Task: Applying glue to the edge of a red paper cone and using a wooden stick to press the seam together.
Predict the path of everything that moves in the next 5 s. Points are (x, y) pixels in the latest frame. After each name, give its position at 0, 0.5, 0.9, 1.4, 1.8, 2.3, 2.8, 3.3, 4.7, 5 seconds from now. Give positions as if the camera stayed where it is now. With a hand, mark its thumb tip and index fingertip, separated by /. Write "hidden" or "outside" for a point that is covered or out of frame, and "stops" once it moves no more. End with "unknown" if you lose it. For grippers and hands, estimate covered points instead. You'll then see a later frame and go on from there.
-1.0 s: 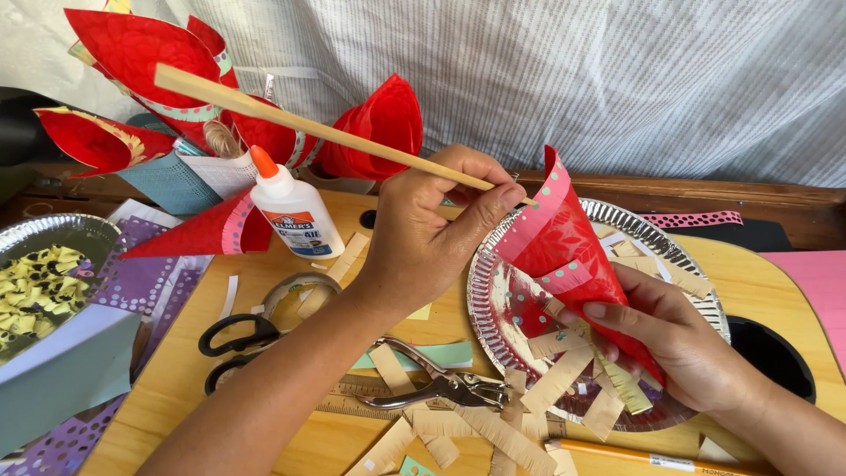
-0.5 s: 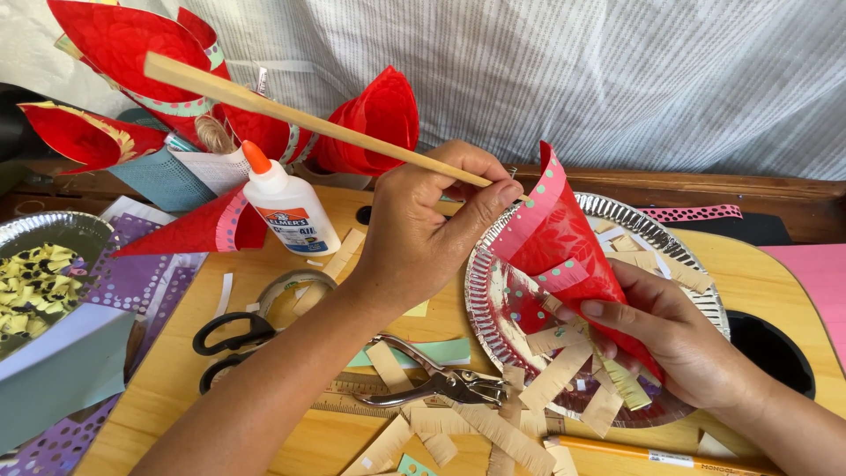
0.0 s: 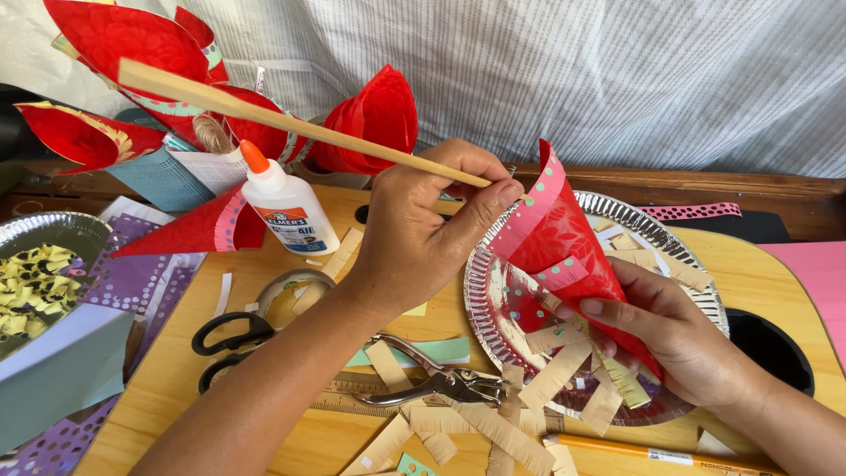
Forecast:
red paper cone with pink dotted trim: (566, 254) (566, 254) (565, 254) (565, 255) (569, 253) (620, 214) stops
long wooden stick: (324, 134) (331, 132) (331, 132) (326, 130) (310, 111) (450, 155) (461, 166) (479, 183) (472, 233) (469, 223)
left hand: (513, 184)/(507, 194) (514, 188)/(508, 195) (514, 187)/(508, 197) (513, 185)/(507, 195) (505, 179)/(496, 191) (516, 242)/(508, 247) (513, 240)/(504, 249) (533, 278)/(523, 279) (558, 312)/(558, 308) (556, 300)/(555, 302)
right hand: (587, 306)/(561, 284) (587, 308)/(562, 286) (588, 311)/(562, 285) (586, 310)/(561, 286) (592, 307)/(567, 285) (628, 262)/(612, 250) (627, 264)/(607, 248) stops

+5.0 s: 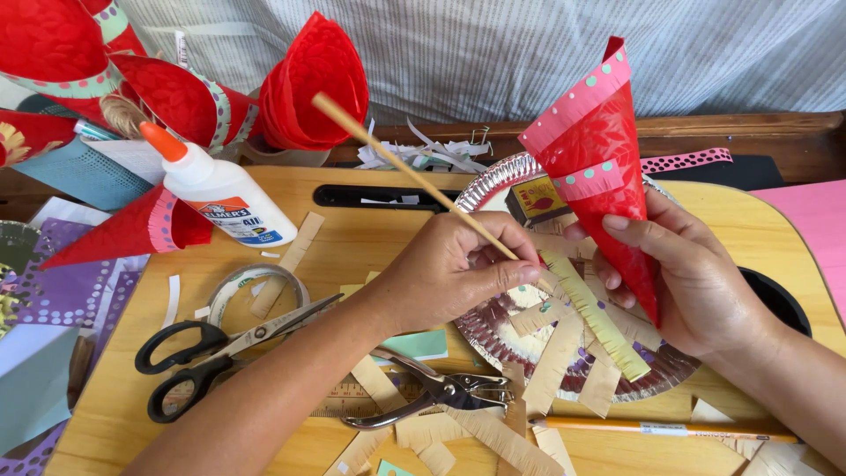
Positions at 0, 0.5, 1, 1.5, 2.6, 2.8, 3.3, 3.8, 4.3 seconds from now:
red paper cone with pink dotted trim: (599, 168) (597, 166) (598, 165) (598, 165) (558, 208) (558, 209) (559, 208) (562, 207) (611, 160)
long wooden stick: (434, 193) (458, 193) (451, 170) (443, 163) (312, 188) (313, 187) (309, 184) (281, 167) (405, 121)
left hand: (535, 271)/(534, 273) (540, 283)/(535, 285) (523, 260)/(508, 270) (523, 255)/(515, 263) (479, 161)/(486, 147) (479, 161)/(486, 148) (477, 160)/(484, 150) (464, 147)/(474, 153) (521, 222)/(523, 230)
right hand: (606, 224)/(590, 212) (605, 223)/(592, 211) (606, 224)/(593, 211) (607, 224)/(595, 211) (581, 254)/(556, 227) (583, 257)/(553, 225) (581, 260)/(557, 230) (582, 259)/(561, 229) (623, 224)/(594, 205)

